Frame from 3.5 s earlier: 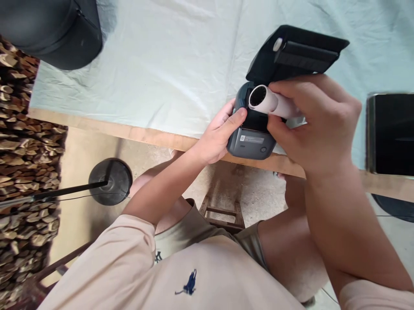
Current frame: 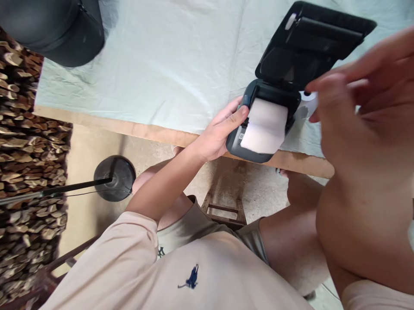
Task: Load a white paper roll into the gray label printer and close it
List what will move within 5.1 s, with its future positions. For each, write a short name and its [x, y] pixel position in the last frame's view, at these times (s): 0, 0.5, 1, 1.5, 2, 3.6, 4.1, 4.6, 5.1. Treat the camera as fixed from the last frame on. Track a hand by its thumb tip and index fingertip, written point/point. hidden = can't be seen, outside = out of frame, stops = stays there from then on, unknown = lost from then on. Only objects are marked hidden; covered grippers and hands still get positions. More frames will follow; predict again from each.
gray label printer: [264, 121] [258, 124] [260, 113] [259, 112] [257, 111] [267, 114] [260, 114] [263, 113] [266, 114]
white paper roll with narrow core: [308, 102] [308, 102] [308, 102] [303, 99] [314, 97] [375, 76] [276, 107] [265, 113] [261, 138]
white paper roll with wide core: [267, 121] [327, 97] [379, 78] [375, 82] stops
left hand: [247, 103]/[265, 100] [252, 105]/[266, 99] [239, 94]/[260, 99] [240, 92]/[260, 98] [237, 92]/[257, 97] [252, 95]/[266, 96] [252, 96]/[262, 97] [261, 119]/[259, 97] [255, 112]/[260, 93]

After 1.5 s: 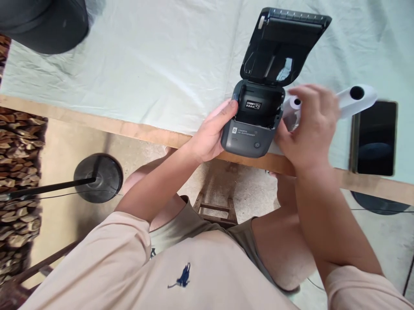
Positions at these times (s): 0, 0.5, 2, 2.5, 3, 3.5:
white paper roll with narrow core: [293, 108] [302, 106] [354, 94] [269, 115] [259, 120] [255, 144]
left hand: [236, 98]/[254, 105] [233, 98]/[252, 104] [247, 102]/[260, 103] [247, 104]/[256, 105] [255, 126]/[253, 104] [250, 120]/[254, 100]
right hand: [283, 118]/[295, 92] [284, 112]/[303, 96] [335, 107]/[359, 79] [271, 122]/[272, 119] [291, 114]/[282, 101] [288, 107]/[286, 76]

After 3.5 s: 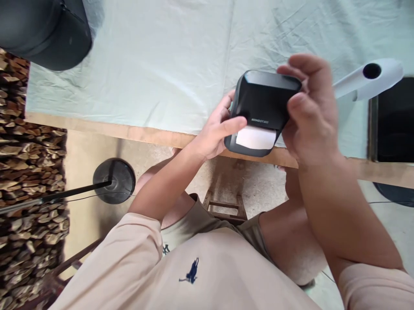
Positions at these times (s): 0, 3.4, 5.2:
gray label printer: [260, 114] [257, 114] [249, 110]
white paper roll with narrow core: [256, 138] [279, 118] [279, 118]
white paper roll with wide core: [367, 79] [282, 93] [244, 127]
left hand: [249, 113]/[253, 92] [246, 103]/[259, 88] [222, 93]/[241, 97]
right hand: [288, 95]/[286, 62] [276, 108]/[282, 59] [301, 97]/[302, 50]

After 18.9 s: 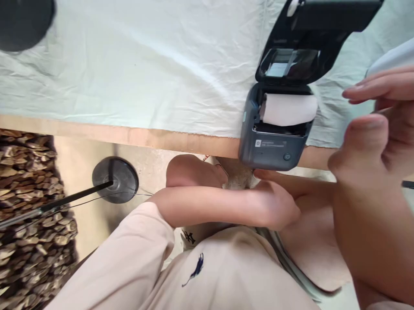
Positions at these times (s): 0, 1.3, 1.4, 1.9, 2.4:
gray label printer: [277, 127] [298, 113] [308, 109] [302, 114] [292, 105]
white paper roll with narrow core: [289, 109] [293, 84] [315, 78] [305, 89] [298, 82]
right hand: [356, 124]/[334, 91] [339, 83]/[353, 49] [375, 70]/[392, 45] outside [347, 95]/[357, 56]

